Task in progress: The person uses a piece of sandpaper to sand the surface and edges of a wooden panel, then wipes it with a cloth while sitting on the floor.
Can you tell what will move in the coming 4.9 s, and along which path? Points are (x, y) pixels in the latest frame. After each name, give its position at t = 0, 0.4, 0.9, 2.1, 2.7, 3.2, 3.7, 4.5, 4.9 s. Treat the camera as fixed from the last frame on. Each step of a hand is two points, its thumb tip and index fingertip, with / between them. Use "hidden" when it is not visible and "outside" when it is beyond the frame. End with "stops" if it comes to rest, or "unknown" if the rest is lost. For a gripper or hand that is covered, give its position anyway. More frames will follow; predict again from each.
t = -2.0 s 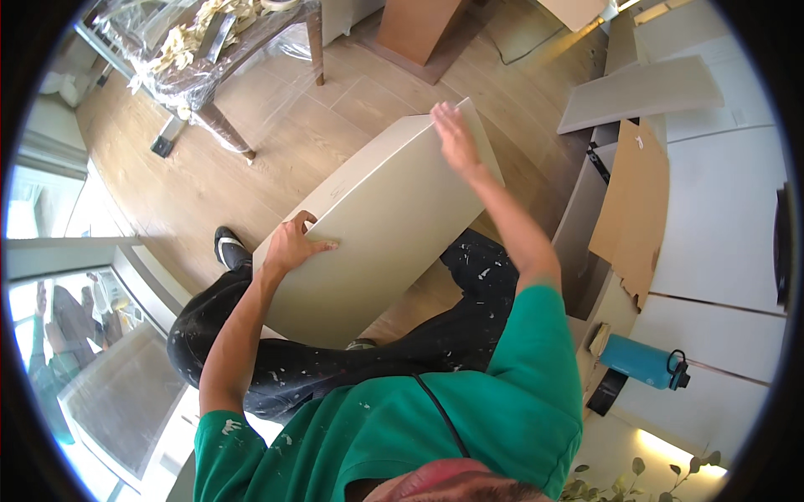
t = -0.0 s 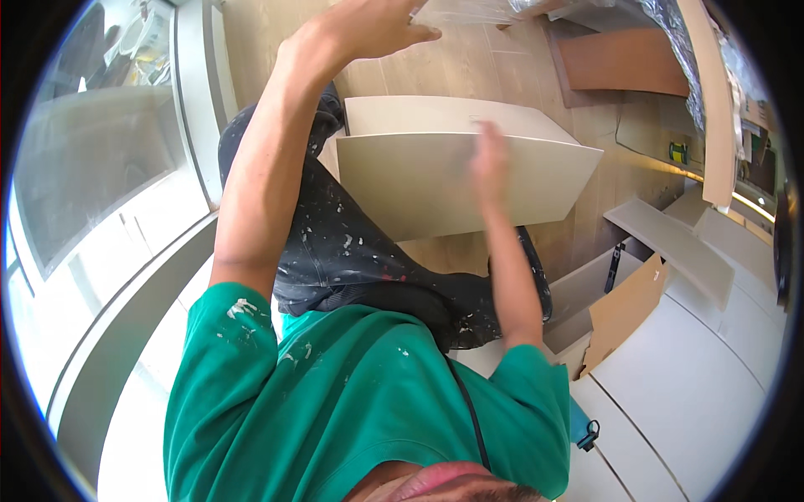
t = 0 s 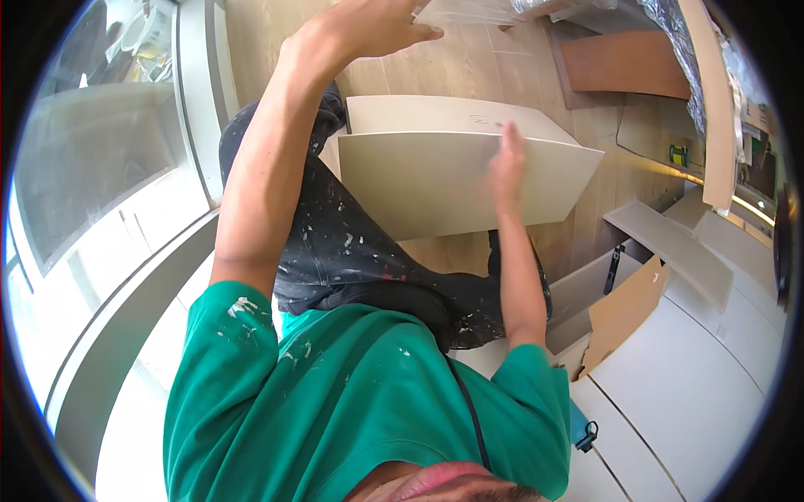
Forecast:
beige wooden drawer: (459, 169) (459, 169) (459, 169) (459, 169) (459, 169) (459, 169) (459, 169) (478, 161) (477, 166)
folded gray sandpaper: hidden hidden hidden (334, 120) (348, 117) (404, 117) (623, 186) (569, 312) (563, 319)
left hand: (438, 26)/(416, 3) (436, 27)/(410, 7) (440, 30)/(417, 7) (460, 30)/outside (445, 37)/outside (437, 46)/(425, 8) (441, 90)/(431, 51) (422, 150)/(459, 111) (406, 167)/(451, 127)
right hand: (425, 145)/(423, 120) (397, 147)/(385, 119) (406, 152)/(395, 121) (338, 153)/(327, 128) (369, 147)/(359, 122) (411, 144)/(406, 121) (612, 178)/(619, 168) (558, 331)/(578, 319) (554, 333)/(573, 323)

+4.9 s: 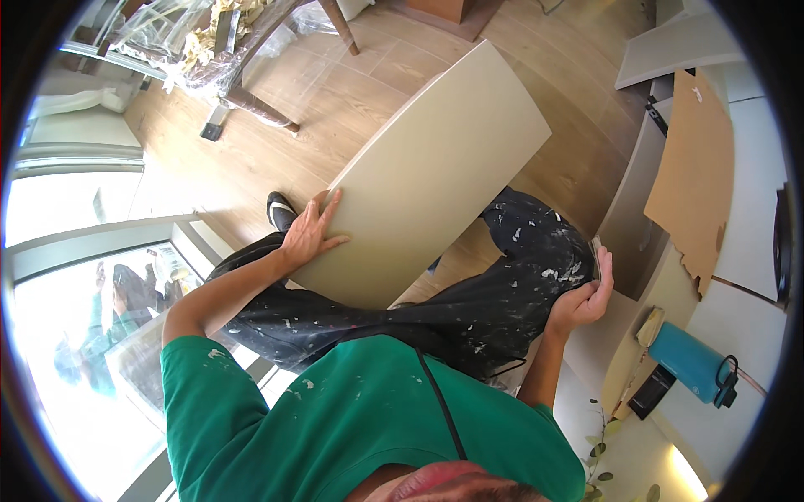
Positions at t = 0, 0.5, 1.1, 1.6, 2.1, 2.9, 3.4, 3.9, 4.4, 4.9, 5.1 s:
beige wooden drawer: (421, 178) (412, 173) (400, 193) (414, 180) (420, 182) (390, 191) (399, 192) (412, 192) (405, 187) (390, 173) (393, 173)
folded gray sandpaper: (597, 257) (606, 265) (608, 271) (609, 267) (606, 271) (309, 190) (312, 196) (316, 204) (319, 193) (305, 202) (317, 207)
left hand: (344, 238)/(336, 187) (316, 242)/(310, 208) (282, 276)/(287, 267) (349, 183)/(349, 180) (437, 91)/(436, 90) (298, 195)/(301, 190) (307, 195)/(325, 210) (307, 202)/(327, 219) (309, 190)/(326, 207) (293, 205)/(321, 219) (306, 206)/(333, 225)
right hand: (598, 282)/(612, 253) (607, 284)/(624, 267) (612, 287)/(627, 268) (611, 285)/(626, 269) (609, 287)/(624, 272) (320, 212)/(314, 186) (387, 172)/(377, 134) (540, 115)/(553, 128) (524, 130)/(508, 147) (484, 89)/(481, 115) (482, 100)/(475, 121)

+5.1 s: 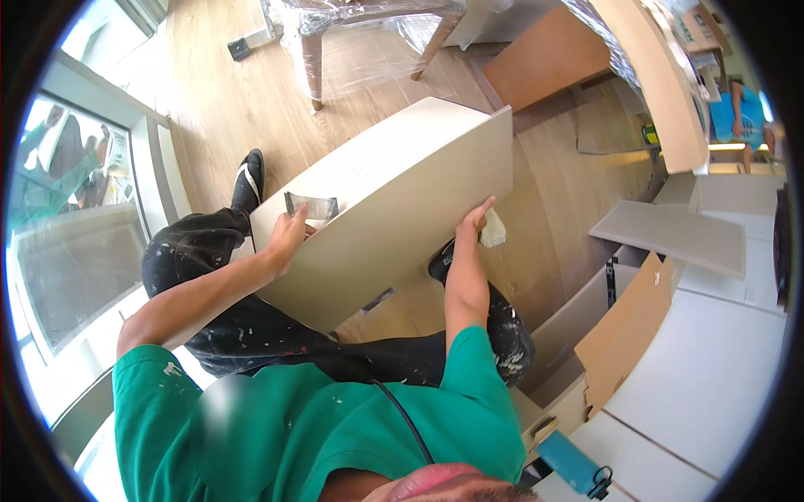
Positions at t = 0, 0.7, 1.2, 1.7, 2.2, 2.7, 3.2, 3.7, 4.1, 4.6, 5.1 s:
beige wooden drawer: (389, 211) (389, 209) (377, 204) (381, 198) stops
folded gray sandpaper: (312, 206) (328, 230) (332, 244) hidden hidden hidden hidden hidden hidden (169, 107) (178, 105)
left hand: (304, 201)/(316, 232) (321, 226)/(324, 256) (327, 237)/(331, 266) (274, 125)/(305, 135) (156, 121)/(185, 101) (154, 130)/(181, 109) (153, 131)/(181, 109) (154, 129)/(180, 109) (156, 130)/(182, 112) (160, 123)/(187, 103) (170, 117)/(196, 100)
right hand: (495, 193)/(474, 202) (481, 200)/(465, 201) (468, 185)/(457, 185) (416, 188)/(435, 191) (305, 301)/(299, 295) (312, 301)/(310, 301) (311, 302)/(308, 300) (309, 303)/(306, 302) (305, 304)/(304, 304) (297, 305)/(296, 302) (293, 302)/(291, 300)

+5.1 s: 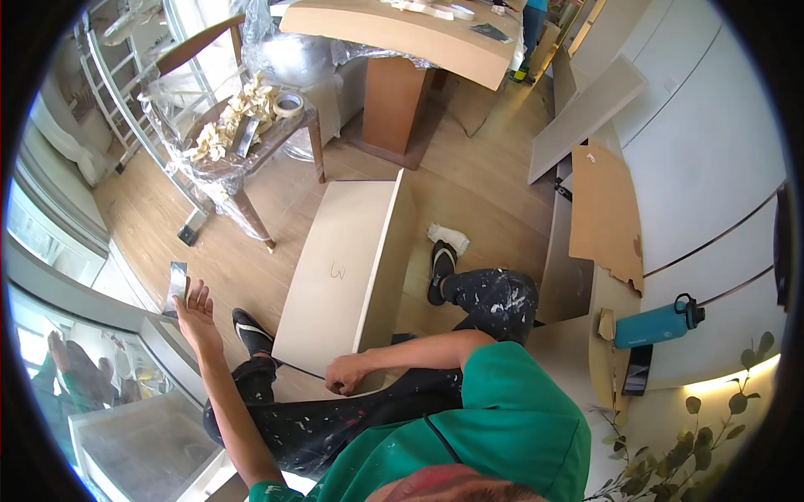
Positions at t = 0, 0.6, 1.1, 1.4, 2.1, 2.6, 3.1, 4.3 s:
folded gray sandpaper: (176, 286) (178, 287) (179, 284) (179, 289) (180, 288) (214, 278) (330, 295) (356, 229)
left hand: (175, 295)/(187, 278) (175, 298)/(188, 280) (177, 296)/(189, 278) (178, 298)/(192, 281) (180, 296)/(197, 280) (210, 283)/(236, 279) (322, 304)/(346, 316) (340, 394)/(340, 400)
right hand: (344, 392)/(343, 393) (344, 394)/(342, 393) (345, 393)/(344, 390) (347, 393)/(346, 390) (350, 389)/(347, 387) (329, 371)/(323, 367) (353, 285)/(352, 294) (391, 235)/(384, 243)

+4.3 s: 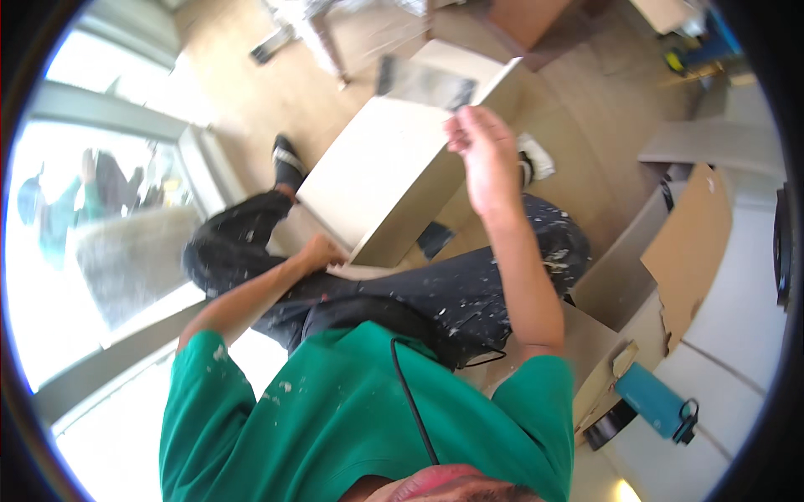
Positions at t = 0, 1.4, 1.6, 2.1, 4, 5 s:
folded gray sandpaper: (426, 84) (431, 79) (444, 77) (471, 65) (483, 62) (485, 64)
right hand: (466, 110)/(453, 115) (473, 105)/(456, 113) (480, 104)/(463, 111) (503, 106)/(490, 109) (513, 101)/(492, 97) (513, 103)/(493, 98)

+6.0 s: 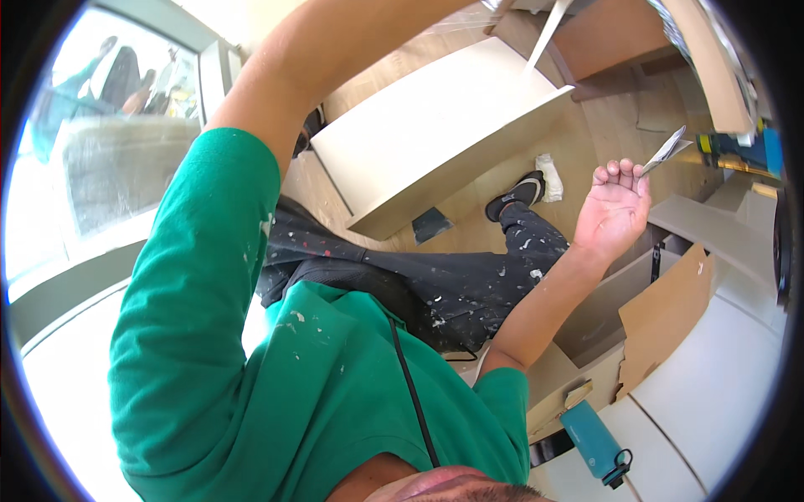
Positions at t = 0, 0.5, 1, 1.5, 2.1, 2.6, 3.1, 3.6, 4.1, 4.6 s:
folded gray sandpaper: (666, 151) (701, 223) (695, 227) (676, 260) (553, 199) (628, 207) (596, 196) (603, 157) (595, 150) (659, 212)
strip of masking tape: (548, 31) (579, 45) (595, 22) outside (576, 12) (569, 160) (489, 18) (507, 49) (573, 95) (731, 75)
right hand: (647, 184)/(635, 170) (675, 238)/(670, 224) (676, 240)/(669, 226) (679, 247)/(685, 214) (560, 151)/(533, 150) (648, 172)/(631, 156) (591, 134)/(567, 143) (631, 155)/(608, 120) (620, 140)/(596, 121) (669, 197)/(666, 180)

